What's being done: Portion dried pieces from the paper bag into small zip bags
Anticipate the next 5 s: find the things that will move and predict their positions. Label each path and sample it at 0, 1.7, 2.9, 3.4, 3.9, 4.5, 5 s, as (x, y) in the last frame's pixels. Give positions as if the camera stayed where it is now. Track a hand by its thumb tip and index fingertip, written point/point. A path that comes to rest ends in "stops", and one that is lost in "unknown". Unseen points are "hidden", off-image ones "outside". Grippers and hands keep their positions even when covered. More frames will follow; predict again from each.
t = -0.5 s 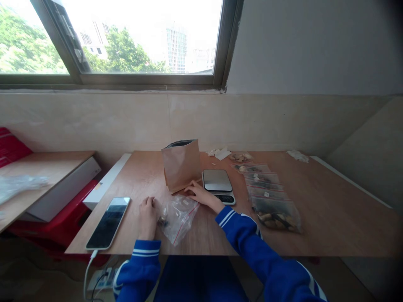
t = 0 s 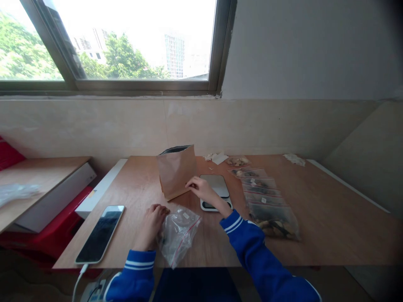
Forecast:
clear zip bag with red seal: (179, 232) (179, 232) (179, 232) (180, 230) (201, 195) (199, 205) (202, 206)
left hand: (163, 211)/(166, 209) (176, 143)/(178, 145) unknown
right hand: (190, 186)/(187, 188) (200, 172)/(193, 173) (199, 246)/(196, 248) (187, 225)/(189, 233) (209, 190)/(203, 193) (192, 208)/(187, 199) (194, 205)/(192, 201)

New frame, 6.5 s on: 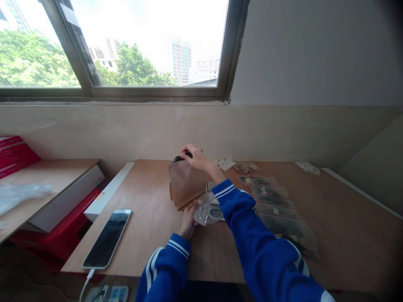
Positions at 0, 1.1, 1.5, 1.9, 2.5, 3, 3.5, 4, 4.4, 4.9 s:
clear zip bag with red seal: (207, 210) (216, 211) (214, 215) (203, 222) (200, 240) stops
clear zip bag for dried slices: (296, 236) (296, 236) (296, 236) (296, 236) (296, 236) (287, 239) (215, 223) (199, 218) (206, 221) (210, 223)
left hand: (197, 200)/(203, 207) (202, 215)/(200, 211) (204, 222)/(201, 216) (191, 204)/(191, 209) (184, 205)/(177, 198) (204, 222)/(203, 212) (212, 215)/(216, 220) (200, 208)/(206, 211) (208, 212)/(207, 220) (199, 209)/(196, 222)
right hand: (180, 154)/(181, 155) (226, 189)/(225, 195) (221, 197)/(217, 200) (204, 221)/(204, 215) (278, 217)/(270, 213) (284, 224)/(286, 227) (214, 212)/(214, 221) (203, 217)/(200, 219) (208, 210)/(205, 219) (219, 202)/(219, 210)

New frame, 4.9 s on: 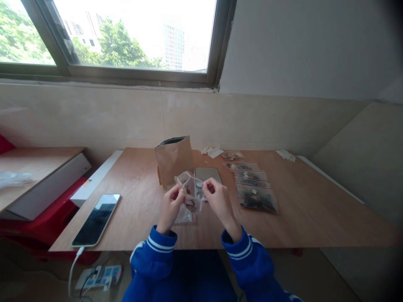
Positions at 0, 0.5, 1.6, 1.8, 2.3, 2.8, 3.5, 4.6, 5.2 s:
clear zip bag for dried slices: (191, 193) (183, 180) (184, 186) (184, 187) (182, 189) (175, 189) (181, 188) (179, 189) (182, 190)
handful of brown dried slices: hidden hidden hidden hidden (186, 180) (182, 187) (173, 127) hidden hidden
left hand: (185, 188)/(182, 200) (177, 180)/(188, 176) (179, 182)/(183, 179) (179, 183)/(182, 179) (175, 182)/(181, 180) unknown
right hand: (204, 183)/(204, 189) (198, 169)/(196, 174) (180, 183)/(180, 173) (179, 185)/(180, 175) (183, 182)/(181, 174) (182, 187)/(175, 181) (172, 128)/(168, 121) (186, 188)/(181, 192) (177, 199)/(175, 184)

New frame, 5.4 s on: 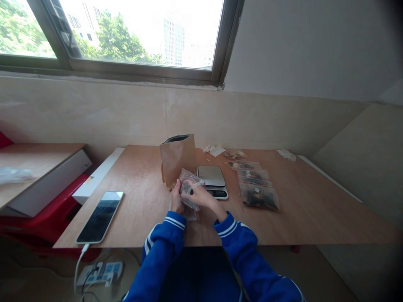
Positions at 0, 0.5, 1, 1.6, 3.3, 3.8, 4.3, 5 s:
handful of brown dried slices: hidden hidden (193, 190) (201, 165) hidden hidden hidden hidden
handful of brown dried slices: hidden hidden hidden hidden (182, 193) hidden hidden (203, 160)
right hand: (183, 194)/(179, 183) (184, 194)/(185, 179) (184, 194)/(184, 185) (197, 167)/(201, 161) (193, 158)/(188, 161) (184, 202)/(179, 186) (184, 199)/(178, 186) (199, 164)/(203, 160)

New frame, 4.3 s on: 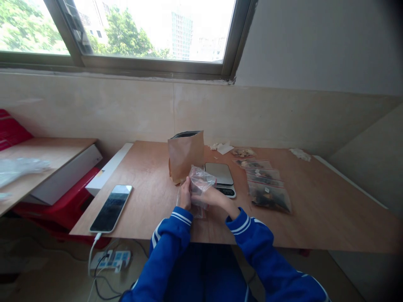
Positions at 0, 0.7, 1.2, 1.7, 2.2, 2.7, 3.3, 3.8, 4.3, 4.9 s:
clear zip bag for dried slices: (200, 185) (192, 185) (193, 185) (197, 188) (203, 191) (207, 192) (199, 196) (197, 199) stops
clear zip bag of dark dried pieces: (269, 197) (269, 197) (269, 197) (269, 197) (269, 197) (269, 197) (269, 197) (274, 196) (274, 197) (229, 204)
handful of brown dried slices: hidden (211, 157) (189, 130) (194, 136) hidden hidden hidden hidden hidden hidden
right hand: (190, 195)/(184, 182) (208, 161)/(211, 157) (186, 131)/(187, 129) (189, 133)/(190, 136) (214, 174)/(204, 177) (240, 175)/(230, 182) (230, 199)/(222, 201) (255, 202)/(257, 198) (281, 206)/(280, 203) (235, 203)/(234, 198)

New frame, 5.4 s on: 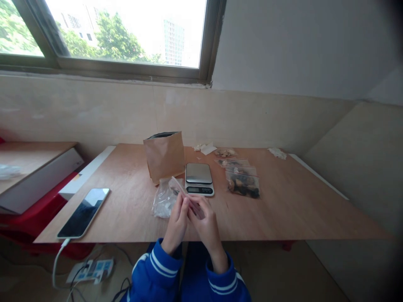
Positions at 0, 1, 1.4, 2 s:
clear zip bag of dark dried pieces: (183, 195) (181, 189) (185, 187) (194, 183)
left hand: (187, 198)/(191, 198) (191, 195)/(196, 196) (199, 199)/(199, 207) (178, 182)/(185, 182)
right hand: (188, 204)/(186, 199) (192, 201)/(188, 194) (200, 198)/(195, 196) (215, 178)/(207, 175)

